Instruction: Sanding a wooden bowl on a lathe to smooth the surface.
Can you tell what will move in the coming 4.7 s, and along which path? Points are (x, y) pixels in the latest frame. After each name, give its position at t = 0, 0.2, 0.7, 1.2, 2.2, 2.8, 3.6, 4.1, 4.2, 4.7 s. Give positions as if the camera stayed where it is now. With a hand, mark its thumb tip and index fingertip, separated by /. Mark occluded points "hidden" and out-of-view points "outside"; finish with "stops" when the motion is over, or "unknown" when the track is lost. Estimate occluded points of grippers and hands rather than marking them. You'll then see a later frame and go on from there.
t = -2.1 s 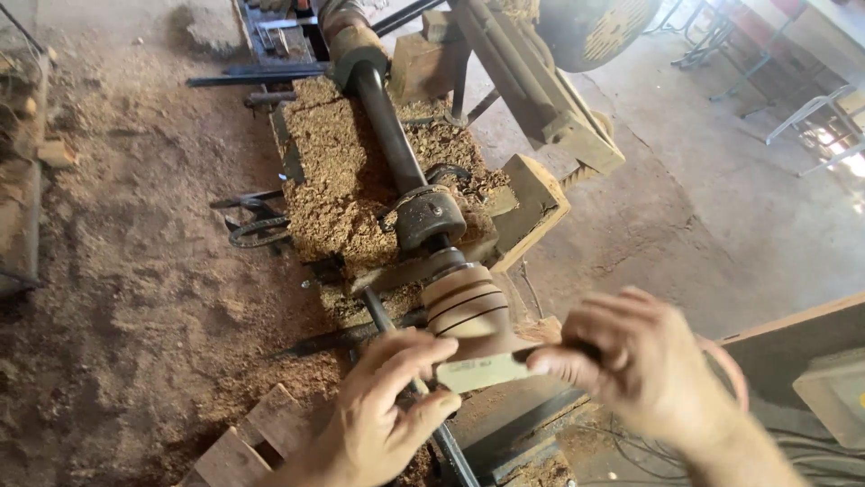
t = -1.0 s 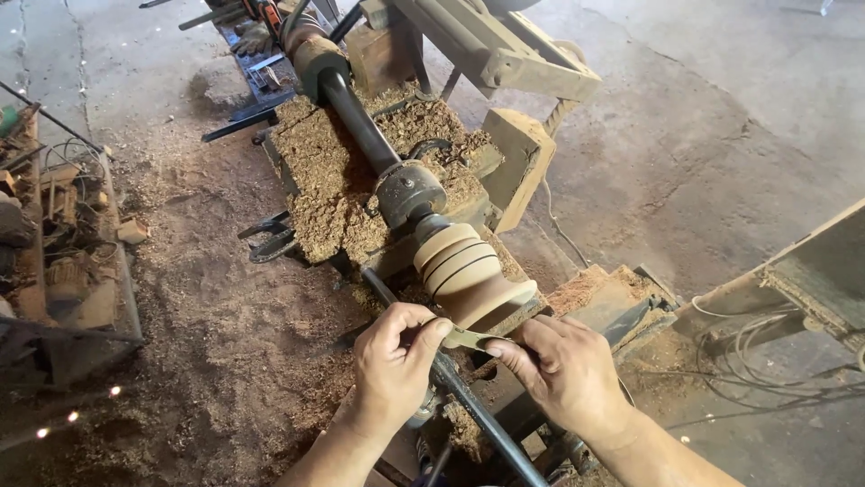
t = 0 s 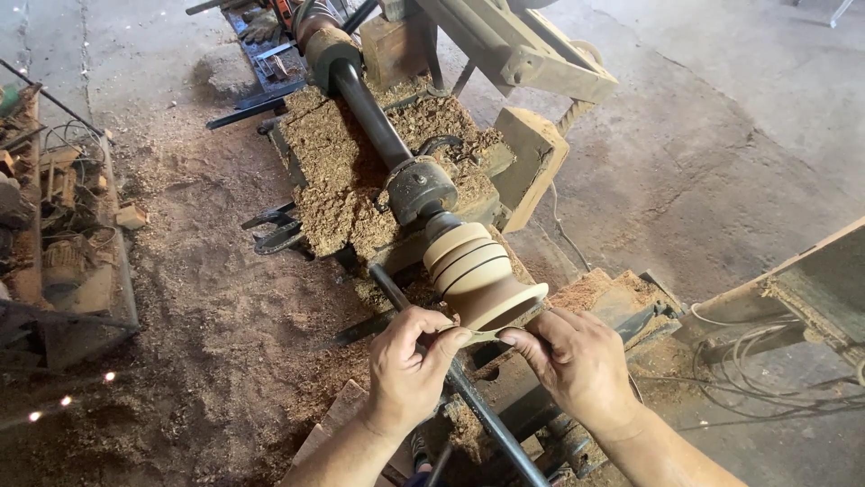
strip of sandpaper: (482, 335) (478, 336) (466, 328) (476, 336) (462, 328) (467, 336) (519, 390) (492, 352) (486, 347) (495, 334)
left hand: (467, 333)/(449, 329) (461, 328)/(447, 326) (445, 310)/(436, 314) (459, 335)/(443, 331) (444, 312)/(431, 313) (451, 324)/(432, 323) (505, 441)/(495, 414) outside unknown
right hand: (507, 340)/(539, 345) (505, 339)/(539, 344) (489, 339)/(515, 338) (500, 335)/(528, 336) (484, 344)/(511, 346) (494, 341)/(526, 345) (538, 405)/(543, 404) (500, 351)/(505, 391) (493, 344)/(497, 388) (504, 316)/(500, 361)

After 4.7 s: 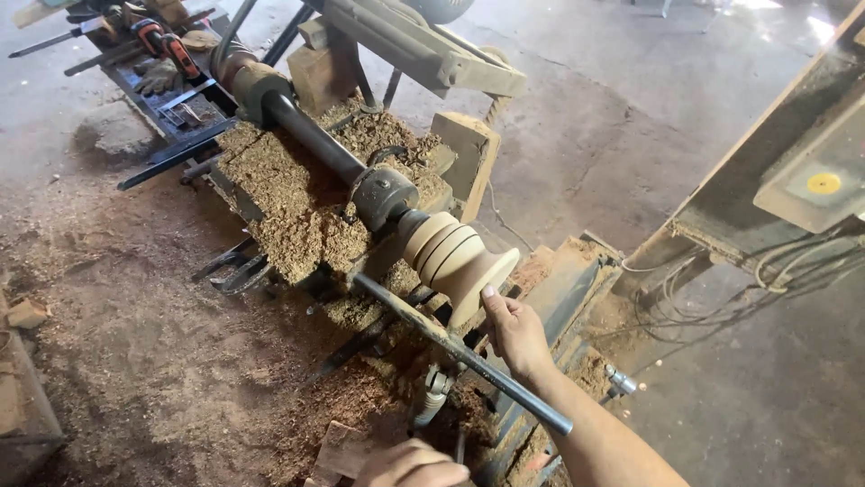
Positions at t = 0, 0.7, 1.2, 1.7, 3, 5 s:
strip of sandpaper: (483, 308) (489, 289) (491, 294) (485, 294) (469, 339) (458, 312)
left hand: outside/(474, 466) (604, 404)/(573, 336) (601, 398)/(564, 340) (598, 398)/(562, 344) (471, 346)/(463, 345) (426, 302)/(418, 309)
right hand: (487, 288)/(494, 329) (493, 283)/(489, 311) (504, 272)/(495, 299) (493, 263)/(483, 287) (479, 344)/(498, 349) (481, 318)/(489, 316)

